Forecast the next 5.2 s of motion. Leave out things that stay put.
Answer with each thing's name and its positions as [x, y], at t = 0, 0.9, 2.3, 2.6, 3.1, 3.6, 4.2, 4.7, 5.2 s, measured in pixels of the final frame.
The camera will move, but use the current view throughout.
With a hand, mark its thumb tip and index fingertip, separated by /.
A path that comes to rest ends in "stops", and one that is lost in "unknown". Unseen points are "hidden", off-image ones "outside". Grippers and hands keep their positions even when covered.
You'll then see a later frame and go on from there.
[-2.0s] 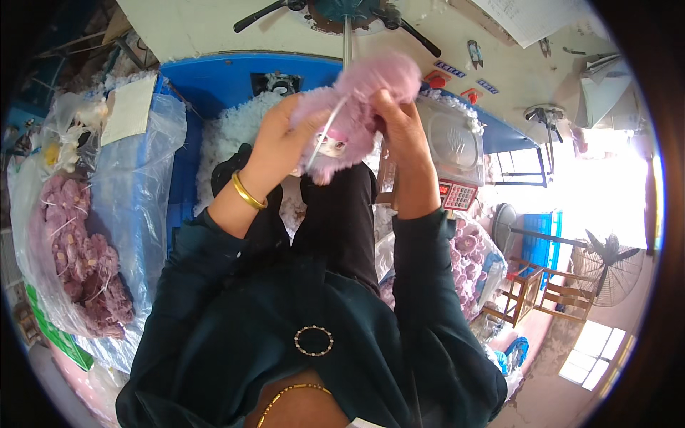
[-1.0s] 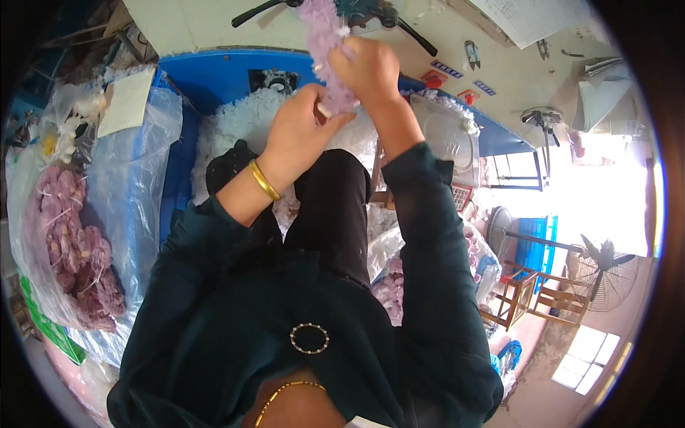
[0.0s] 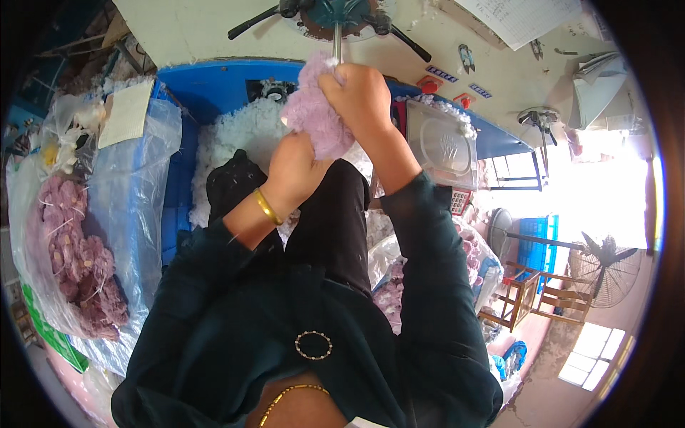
purple plush bunny doll: [318, 112] [319, 108] [319, 91] [339, 106] [327, 87] [328, 103] [341, 76] [355, 61] [322, 95]
left hand: [333, 148]/[321, 140] [327, 126]/[329, 117] [320, 132]/[324, 113] [329, 99]/[335, 107] [342, 103]/[349, 104] [343, 126]/[349, 131] [345, 113]/[326, 102] [358, 79]/[342, 77] [315, 128]/[312, 96]
right hand: [323, 76]/[341, 87] [330, 83]/[342, 93] [335, 90]/[346, 104] [356, 98]/[362, 108] [320, 96]/[341, 80] [327, 121]/[347, 87] [359, 86]/[365, 75] [380, 41]/[358, 56] [309, 111]/[331, 87]

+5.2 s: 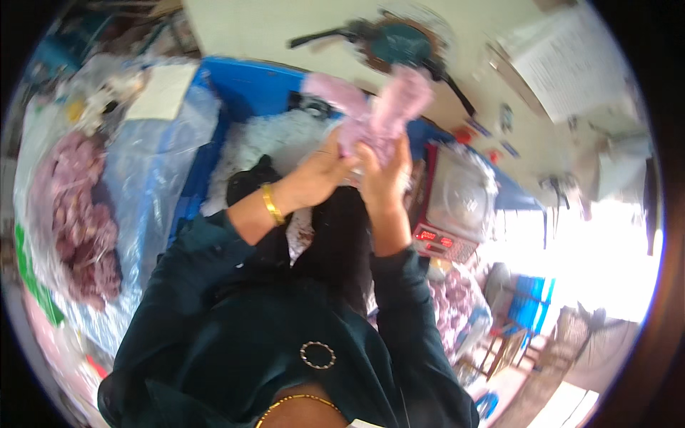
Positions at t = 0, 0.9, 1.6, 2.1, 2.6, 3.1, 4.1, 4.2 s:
purple plush bunny doll: [369, 131] [458, 199] [449, 193] [383, 143] [370, 142] [374, 140] hidden hidden
purple plush bunny doll: hidden hidden [99, 203] [126, 182] [127, 187] [131, 189] [314, 208] [321, 220]
left hand: [357, 162]/[360, 129] [308, 194]/[317, 195] [111, 206]/[99, 208] [123, 197]/[114, 182] [127, 203]/[117, 188] [129, 207]/[120, 189] [295, 227]/[298, 202] [303, 241]/[310, 215]
right hand: [354, 143]/[379, 124] [476, 192]/[481, 198] [450, 184]/[460, 179] [375, 131]/[402, 100] [364, 140]/[392, 114] [372, 133]/[384, 108] [335, 235]/[315, 205] [344, 218]/[330, 187]

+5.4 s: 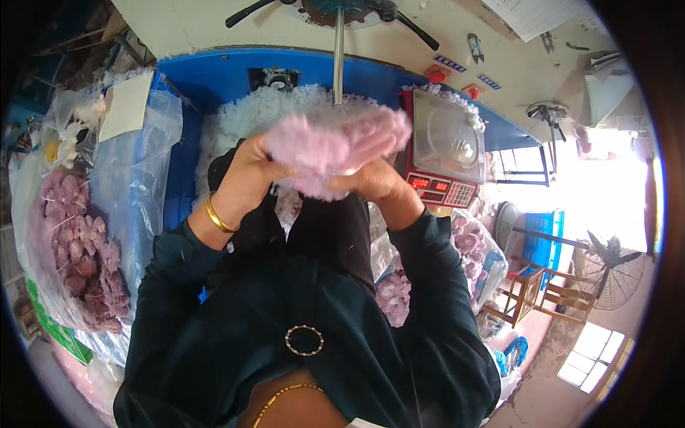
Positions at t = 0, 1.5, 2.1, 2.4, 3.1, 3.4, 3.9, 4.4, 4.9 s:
purple plush bunny doll: [326, 152] [350, 98] [341, 96] [332, 112] [320, 108] [328, 67] [325, 92] [316, 100] [317, 76]
left hand: [301, 166]/[305, 155] [315, 111]/[314, 93] [330, 124]/[315, 101] [321, 116]/[318, 100] [307, 75]/[330, 68] [345, 115]/[321, 100] [312, 77]/[323, 89] [348, 137]/[340, 132] [336, 81]/[335, 90]
right hand: [320, 187]/[310, 149] [344, 108]/[347, 92] [353, 54]/[353, 52] [382, 84]/[363, 69] [323, 103]/[348, 107] [331, 50]/[348, 53] [326, 66]/[344, 70] [324, 67]/[339, 74] [324, 51]/[337, 61]

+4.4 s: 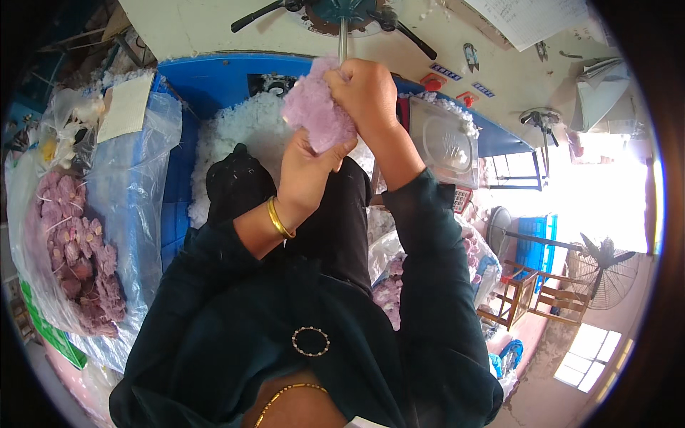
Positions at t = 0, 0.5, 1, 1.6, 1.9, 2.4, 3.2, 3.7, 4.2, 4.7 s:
purple plush bunny doll: [318, 107] [320, 84] [319, 75] [334, 61] [322, 91] [318, 75] [362, 97] [342, 89] [339, 94] [351, 92]
left hand: [349, 143]/[341, 139] [339, 89]/[337, 98] [330, 74]/[331, 79] [335, 114]/[340, 96] [333, 141]/[342, 114] [332, 100]/[331, 77] [360, 76]/[370, 84] [360, 118]/[363, 111] [345, 126]/[346, 98] [348, 121]/[337, 82]
right hand: [326, 75]/[341, 82] [327, 59]/[339, 69] [332, 49]/[344, 66] [343, 71]/[357, 87] [348, 97]/[359, 112] [334, 69]/[349, 85] [390, 80]/[380, 76] [344, 135]/[349, 74] [334, 124]/[344, 75] [326, 124]/[336, 91]

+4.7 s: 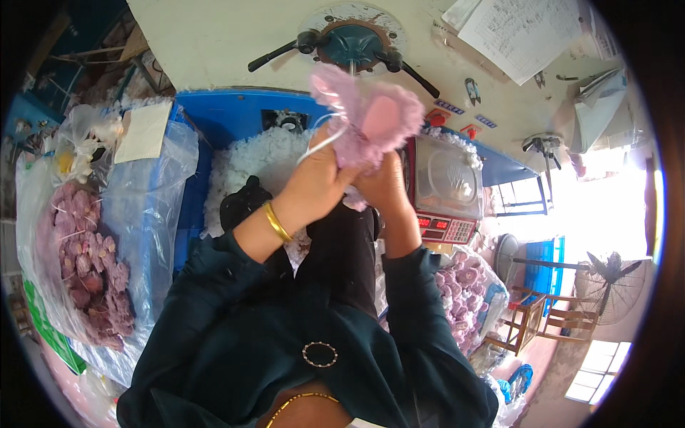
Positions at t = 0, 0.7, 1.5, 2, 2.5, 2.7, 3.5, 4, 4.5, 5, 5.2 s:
purple plush bunny doll: [362, 134] [356, 124] [460, 285] hidden hidden hidden hidden hidden hidden hidden hidden
purple plush bunny doll: hidden hidden [94, 248] [186, 202] [313, 200] [326, 212] [348, 167] [339, 130] [345, 154] [359, 124] [355, 126]
left hand: [359, 162]/[350, 125] [338, 138]/[330, 111] [111, 249]/[97, 243] [199, 225]/[194, 208] [285, 220]/[285, 199] [311, 222]/[318, 211] [333, 156]/[334, 139] [334, 104]/[342, 103] [332, 142]/[336, 138] [354, 158]/[339, 136] [357, 168]/[332, 145]
right hand: [338, 164]/[348, 133] [339, 121]/[354, 98] [452, 251]/[460, 234] [323, 206]/[309, 213] [323, 224]/[307, 188] [333, 234]/[319, 193] [366, 161]/[359, 147] [353, 118]/[370, 104] [360, 119]/[363, 111] [370, 78]/[376, 72] [366, 74]/[372, 76]

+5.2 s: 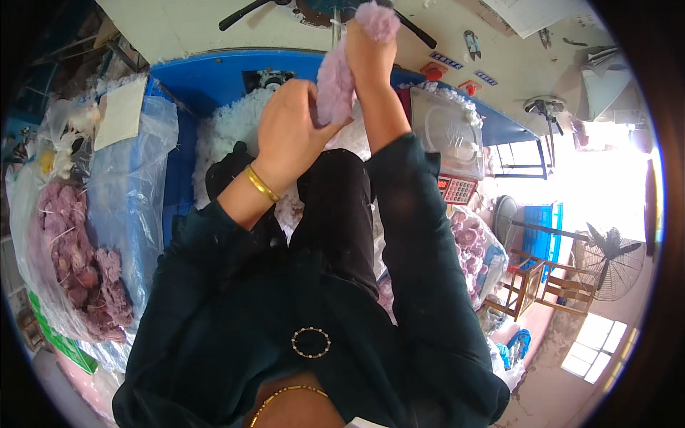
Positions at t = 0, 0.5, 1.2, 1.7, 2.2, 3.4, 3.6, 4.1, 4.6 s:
purple plush bunny doll: [340, 77] [324, 119] [314, 82] [320, 65] [318, 102] [319, 100] [324, 80] [322, 61] [314, 58]
left hand: [345, 123]/[315, 99] [300, 95]/[312, 92] [313, 74]/[314, 89] [353, 122]/[321, 104] [336, 138]/[328, 112] [307, 110]/[325, 98] [336, 123]/[335, 107] [332, 112]/[333, 93] [335, 109]/[332, 87]
right hand: [351, 21]/[358, 25] [360, 106]/[337, 103] [326, 61]/[342, 65] [325, 51]/[342, 53] [333, 89]/[345, 93] [332, 85]/[344, 92] [341, 84]/[354, 92] [339, 64]/[351, 74] [326, 44]/[340, 58]

